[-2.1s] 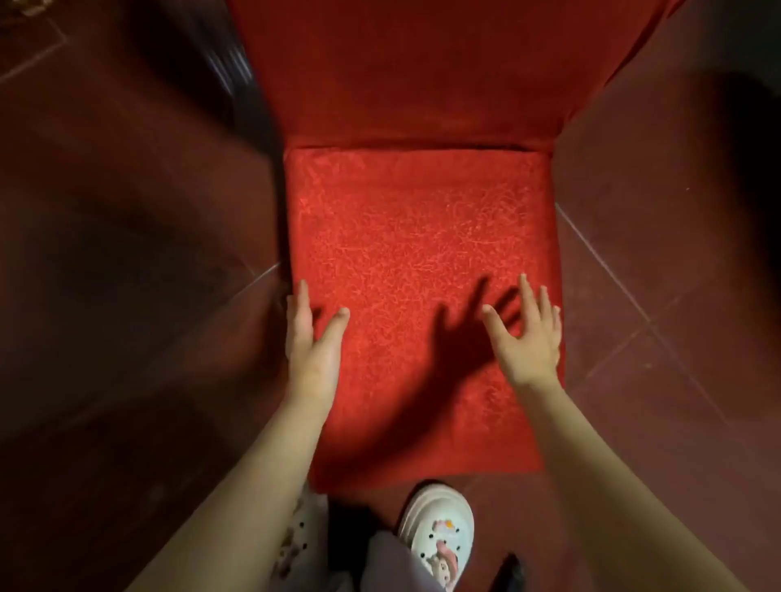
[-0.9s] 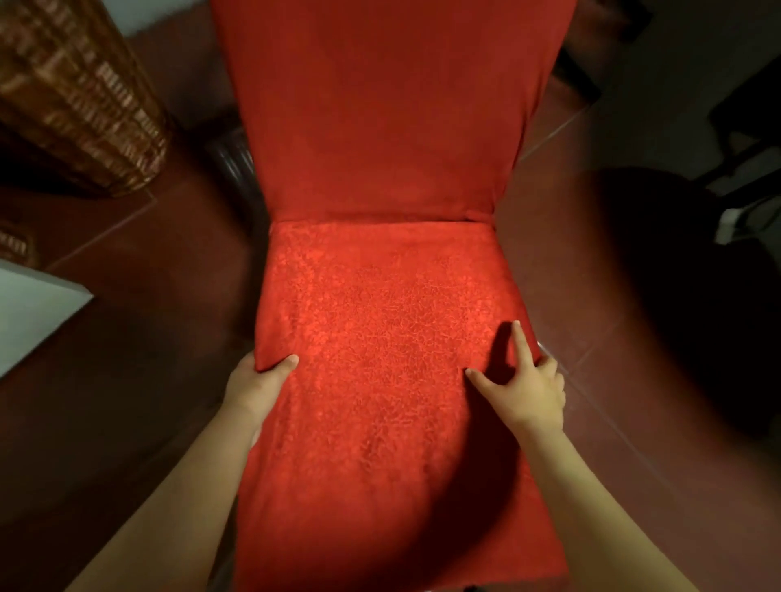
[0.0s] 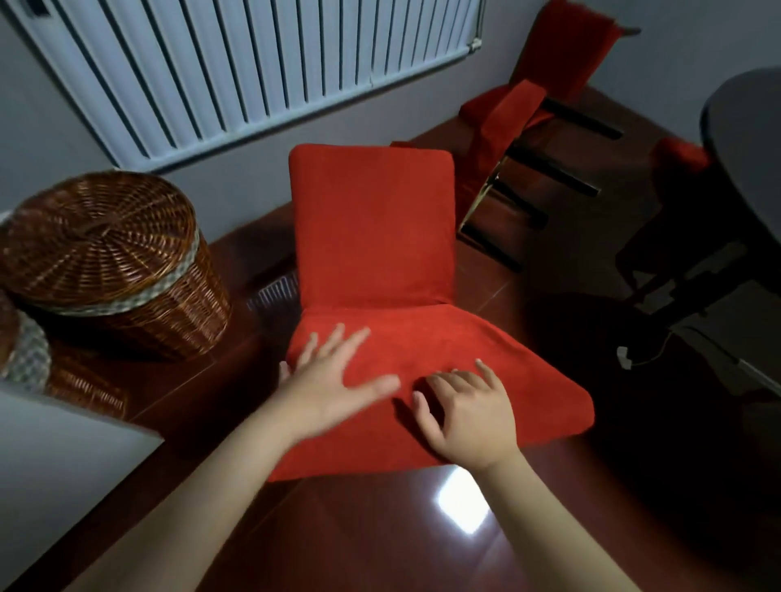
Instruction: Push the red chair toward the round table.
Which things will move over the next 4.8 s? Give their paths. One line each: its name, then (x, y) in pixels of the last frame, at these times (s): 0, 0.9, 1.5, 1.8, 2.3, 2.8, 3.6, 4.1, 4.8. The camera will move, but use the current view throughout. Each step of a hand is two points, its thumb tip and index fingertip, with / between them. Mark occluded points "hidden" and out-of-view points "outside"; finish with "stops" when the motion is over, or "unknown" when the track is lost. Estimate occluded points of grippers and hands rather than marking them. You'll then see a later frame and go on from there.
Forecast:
red fabric-covered chair: (378, 311) (390, 252) (396, 222) (386, 228) (391, 252) (418, 265) (458, 229) (461, 229) (537, 209)
left hand: (396, 385)/(367, 324) (372, 371)/(391, 303) (371, 307)/(388, 251) (352, 318)/(376, 262) (338, 342)/(374, 289) (348, 326)/(398, 275) (405, 208)/(438, 167) (406, 184)/(435, 170) (545, 60)/(576, 28)
right hand: (415, 394)/(430, 392) (474, 366)/(453, 298) (464, 292)/(444, 250) (451, 305)/(435, 265) (442, 341)/(438, 291) (455, 355)/(461, 301) (510, 253)/(538, 197) (516, 241)/(550, 200) (679, 114)/(713, 53)

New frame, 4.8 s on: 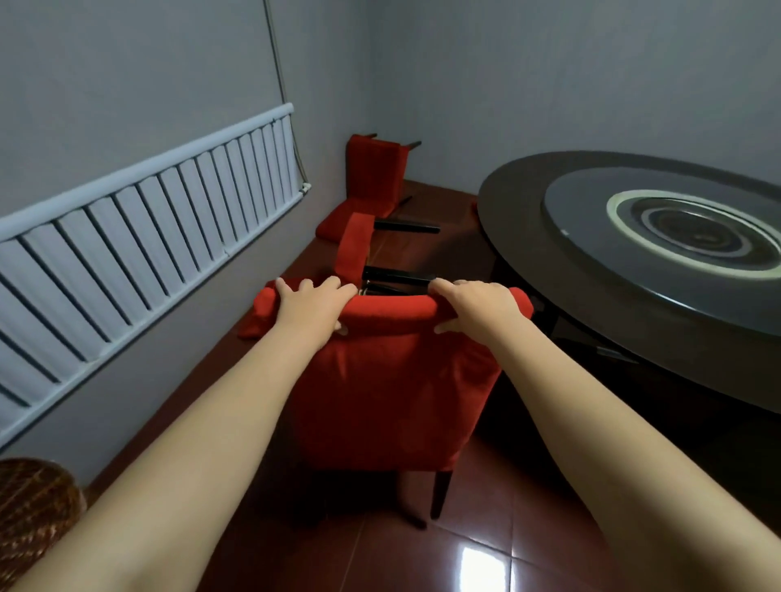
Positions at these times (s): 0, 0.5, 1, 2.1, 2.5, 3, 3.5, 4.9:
red fabric-covered chair: (384, 391) (388, 327) (367, 280) (377, 265) (451, 259) (564, 270) (612, 302) (540, 407)
left hand: (339, 320)/(350, 291) (350, 258)/(370, 213) (354, 214)/(366, 173) (385, 207)/(362, 189) (467, 193)/(452, 170) (567, 222)/(553, 197) (653, 234)/(627, 211) (554, 331)/(581, 307)
right hand: (432, 325)/(433, 282) (418, 260)/(427, 206) (405, 235)/(414, 173) (410, 230)/(429, 204) (491, 220)/(516, 196) (598, 238)/(639, 216) (670, 258)/(710, 240) (621, 374)/(677, 356)

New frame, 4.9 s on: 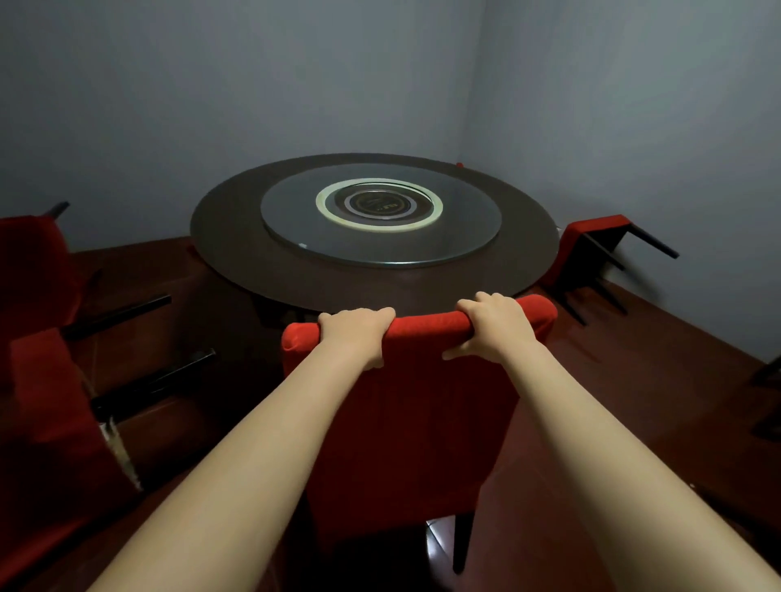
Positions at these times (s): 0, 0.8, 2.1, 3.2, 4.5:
red fabric-covered chair: (409, 433) (462, 555) outside outside (442, 486)
left hand: (376, 359)/(382, 324) (424, 568)/(429, 515) outside outside (431, 522)/(461, 499)
right hand: (440, 360)/(459, 320) (499, 539)/(489, 465) outside/(497, 568) outside (506, 503)/(491, 482)

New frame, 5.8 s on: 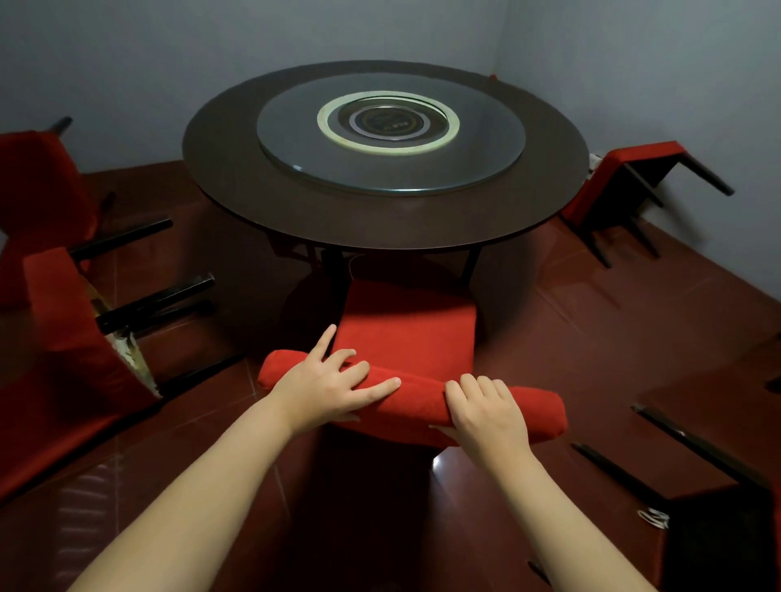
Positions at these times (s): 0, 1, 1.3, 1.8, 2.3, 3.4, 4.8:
red fabric-covered chair: (406, 366) (434, 326) (456, 307) (472, 274) (459, 244) (479, 236) (517, 207)
left hand: (347, 412)/(387, 373) (423, 318)/(430, 274) (438, 291)/(441, 251) (441, 248)/(431, 208) (427, 215)/(418, 180) (459, 231)/(453, 204) (471, 171)/(479, 160)
right hand: (434, 430)/(459, 403) (485, 312)/(500, 271) (501, 286)/(518, 248) (500, 247)/(504, 204) (489, 211)/(506, 179) (504, 228)/(511, 203) (546, 167)/(533, 157)

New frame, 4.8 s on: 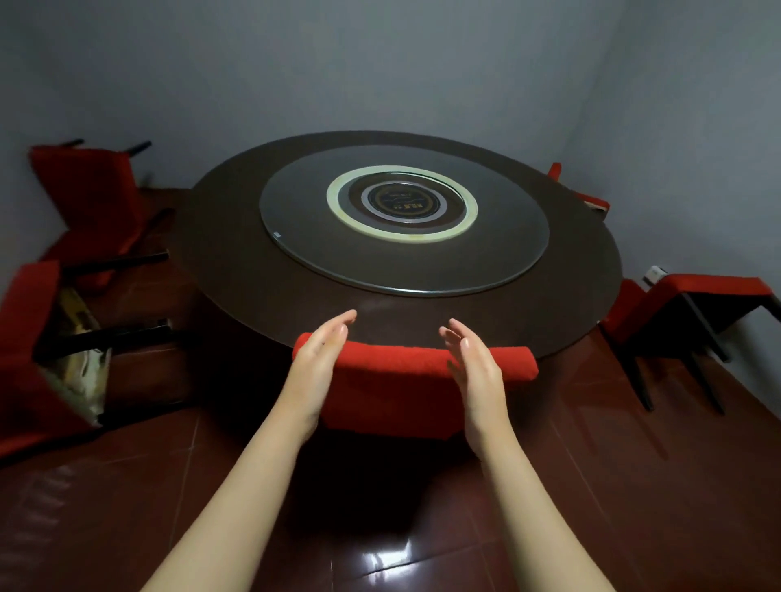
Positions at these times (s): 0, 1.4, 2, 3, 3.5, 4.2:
left hand: (344, 327)/(360, 314) outside outside outside outside outside
right hand: (460, 341)/(447, 322) outside outside outside outside outside

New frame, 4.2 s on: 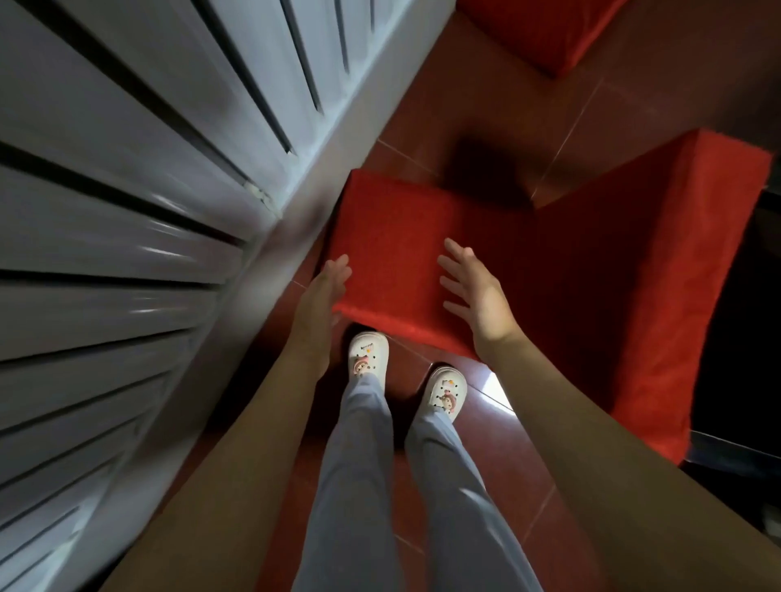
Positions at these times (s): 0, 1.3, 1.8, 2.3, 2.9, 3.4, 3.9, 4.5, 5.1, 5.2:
red fabric-covered chair: (537, 287) (537, 287) (456, 268) (460, 266) (507, 278) (609, 295) outside outside outside outside
left hand: (330, 262)/(345, 256) (337, 254)/(331, 248) (337, 237)/(332, 240) (323, 244)/(322, 244) (317, 233)/(318, 237) (356, 215)/(358, 230) (605, 234)/(597, 231) outside outside outside
right hand: (465, 248)/(447, 239) (350, 295)/(348, 264) (350, 273)/(348, 239) (353, 272)/(351, 243) (358, 254)/(360, 217) (381, 236)/(377, 190) (614, 150)/(604, 114) outside outside outside

